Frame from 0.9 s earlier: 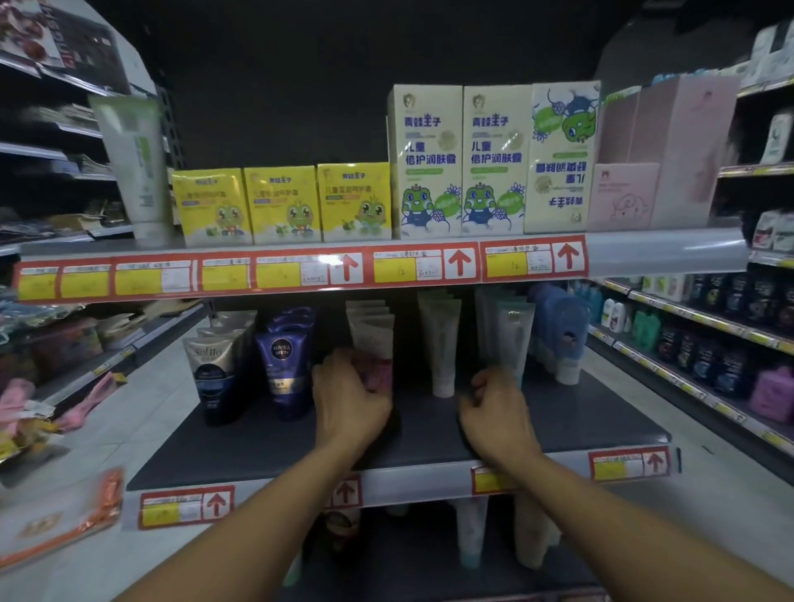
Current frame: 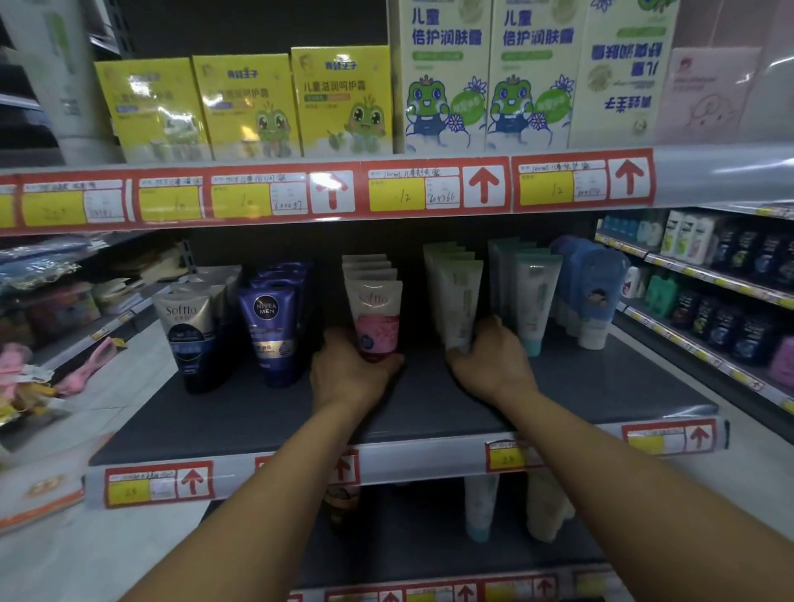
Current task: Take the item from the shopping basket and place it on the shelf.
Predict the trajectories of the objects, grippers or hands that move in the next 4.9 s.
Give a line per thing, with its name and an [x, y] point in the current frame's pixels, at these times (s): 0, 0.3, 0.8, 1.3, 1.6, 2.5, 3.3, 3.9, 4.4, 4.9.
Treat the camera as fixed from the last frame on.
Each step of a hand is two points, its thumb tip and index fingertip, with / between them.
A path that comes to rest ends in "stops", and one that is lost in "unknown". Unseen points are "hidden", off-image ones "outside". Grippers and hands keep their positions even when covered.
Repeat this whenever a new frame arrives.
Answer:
left hand: [405, 356]/[357, 343] [400, 358]/[356, 342] [402, 359]/[357, 343] [413, 361]/[355, 339] [410, 360]/[358, 347] [556, 360]/[543, 334] [544, 339]/[510, 324] [550, 338]/[510, 323] [548, 336]/[507, 321] [554, 348]/[501, 320]
right hand: [448, 348]/[475, 337] [450, 351]/[475, 339] [448, 351]/[476, 339] [446, 341]/[476, 333] [491, 330]/[498, 320] [624, 380]/[628, 364] [576, 330]/[613, 322] [581, 334]/[609, 324] [586, 334]/[613, 322] [580, 339]/[628, 316]

